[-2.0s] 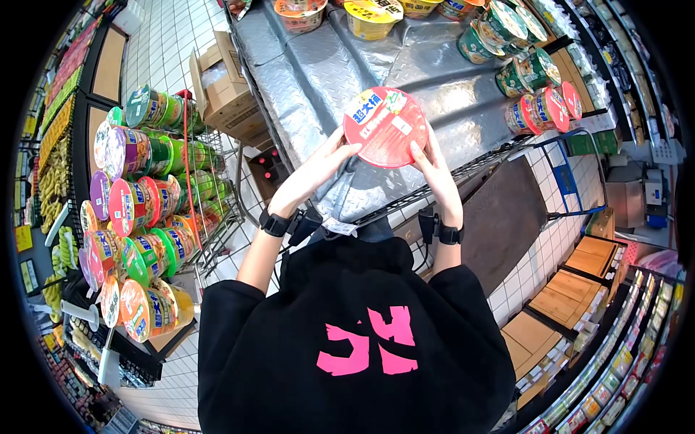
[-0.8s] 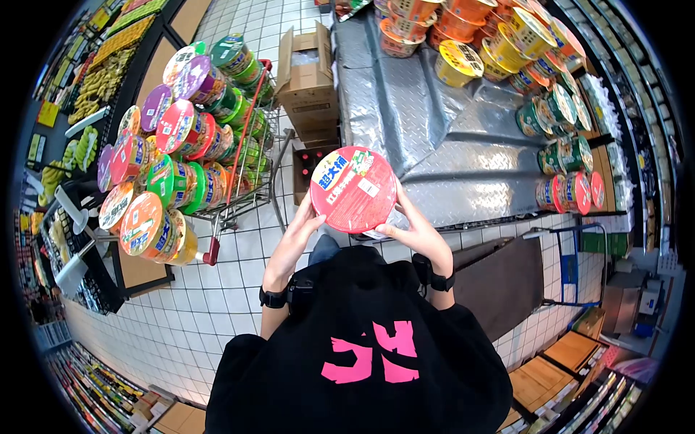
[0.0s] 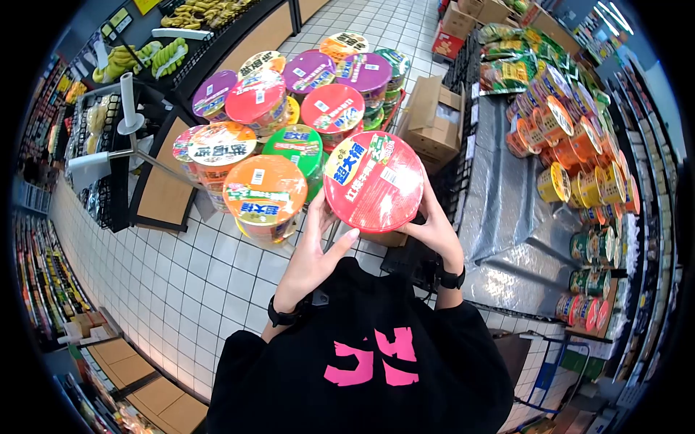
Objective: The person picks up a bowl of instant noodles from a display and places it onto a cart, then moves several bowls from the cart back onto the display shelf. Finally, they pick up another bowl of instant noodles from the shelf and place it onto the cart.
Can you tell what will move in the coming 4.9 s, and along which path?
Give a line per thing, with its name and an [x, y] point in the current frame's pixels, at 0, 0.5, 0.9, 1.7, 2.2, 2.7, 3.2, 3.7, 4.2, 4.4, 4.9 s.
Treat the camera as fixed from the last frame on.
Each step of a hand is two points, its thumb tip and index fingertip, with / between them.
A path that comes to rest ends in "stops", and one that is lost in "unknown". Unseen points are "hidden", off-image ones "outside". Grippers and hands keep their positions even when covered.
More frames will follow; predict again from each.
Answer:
red instant noodle bowl: [374, 182] [307, 129] [289, 118] [286, 117] [288, 118] [286, 123] [287, 124] [288, 108] stops
left hand: [356, 229]/[328, 181] [240, 165]/[257, 141] [232, 141]/[251, 128] [240, 150]/[256, 137] [233, 150]/[249, 134] [236, 192]/[247, 178] [231, 193]/[239, 178] [249, 209]/[260, 199] [340, 198]/[355, 193] [369, 193]/[383, 190] [432, 186]/[440, 189]
right hand: [390, 224]/[416, 157] [335, 166]/[353, 95] [311, 148]/[328, 88] [308, 145]/[328, 92] [310, 146]/[329, 103] [307, 120]/[321, 99] [318, 116]/[324, 101] [365, 160]/[367, 139] [456, 199]/[468, 180] [476, 219]/[487, 202] [502, 257]/[508, 248]

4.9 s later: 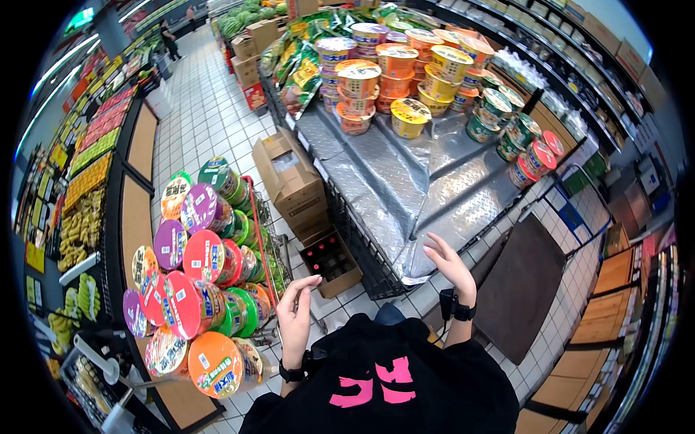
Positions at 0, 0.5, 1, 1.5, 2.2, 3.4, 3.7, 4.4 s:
yellow instant noodle bowl: [409, 117] [409, 117] [409, 117] [409, 117] [412, 114] [405, 130] [397, 153] [356, 202]
left hand: [307, 284]/[316, 277] [330, 234]/[337, 228] [371, 200]/[376, 192] [393, 171]/[396, 166] [400, 175]/[404, 170] [396, 175]/[391, 169] [383, 169]/[366, 166] [345, 228]/[330, 215]
right hand: [426, 247]/[427, 231] [458, 230]/[456, 220] [475, 178]/[470, 170] [435, 126]/[431, 131] [422, 111]/[423, 122] [423, 128]/[425, 131] [419, 149]/[421, 153] [387, 189]/[387, 195]

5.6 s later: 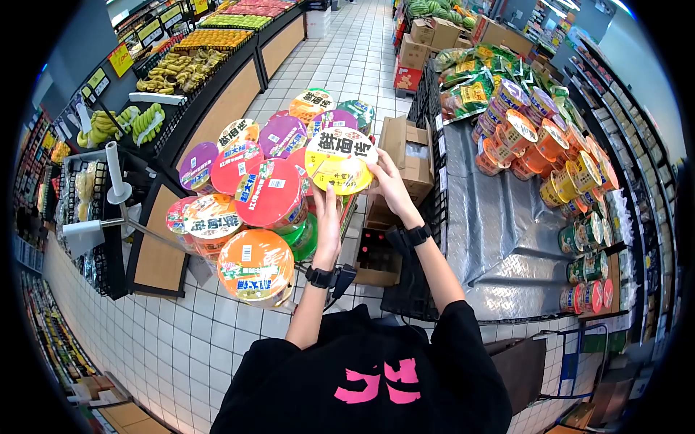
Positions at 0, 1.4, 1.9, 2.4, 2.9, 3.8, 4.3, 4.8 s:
yellow instant noodle bowl: [341, 162] [308, 144] stops
orange and white instant noodle bowl: [516, 130] [516, 130] [516, 130] [516, 130] [516, 130] [516, 130] [516, 130] [516, 115]
left hand: [327, 184]/[315, 174] [341, 193]/[316, 173] [359, 202]/[362, 190] [401, 206]/[407, 201] [446, 188]/[450, 184] [472, 131]/[474, 132] [476, 103]/[477, 106] [504, 95]/[506, 104]
right hand: [370, 160]/[368, 145] [348, 137]/[336, 136] [372, 184]/[364, 178] [440, 222]/[433, 214] [509, 240]/[502, 232] [535, 160]/[529, 158] [532, 138]/[528, 140] [514, 121]/[531, 117]

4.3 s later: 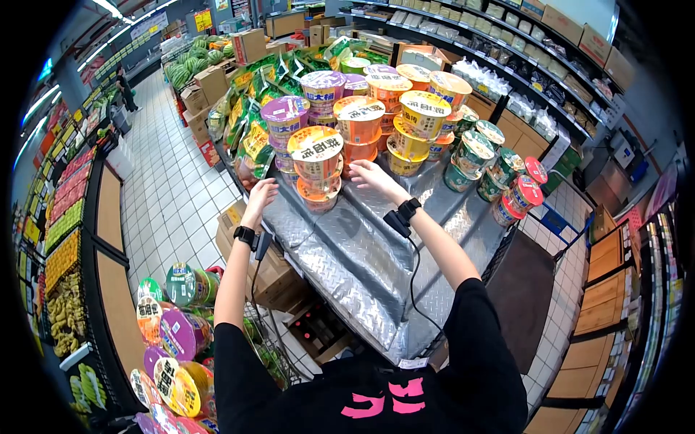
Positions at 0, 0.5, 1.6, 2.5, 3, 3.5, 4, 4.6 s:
orange and white instant noodle bowl: [315, 152] [316, 150] [276, 209] [190, 319] [180, 337] [174, 343] stops
left hand: [269, 180]/[274, 177] [286, 142]/[298, 143] [243, 219]/[247, 203] [186, 340]/[172, 332] [177, 357]/[176, 352] [181, 365]/[177, 356] [205, 349]/[195, 356] [217, 344]/[196, 359]
right hand: [351, 162]/[351, 161] [318, 166]/[335, 131] [294, 232]/[296, 179] [218, 338]/[188, 291] [200, 343]/[170, 313] [194, 336]/[167, 318] [192, 337]/[166, 323] [199, 332]/[177, 321]

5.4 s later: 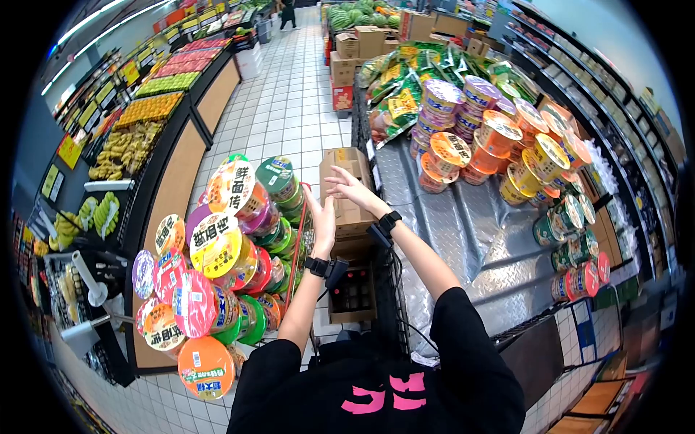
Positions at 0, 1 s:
left hand: [329, 194]/[303, 181] [416, 163]/[404, 150]
right hand: [335, 183]/[331, 163] [454, 167]/[452, 163]

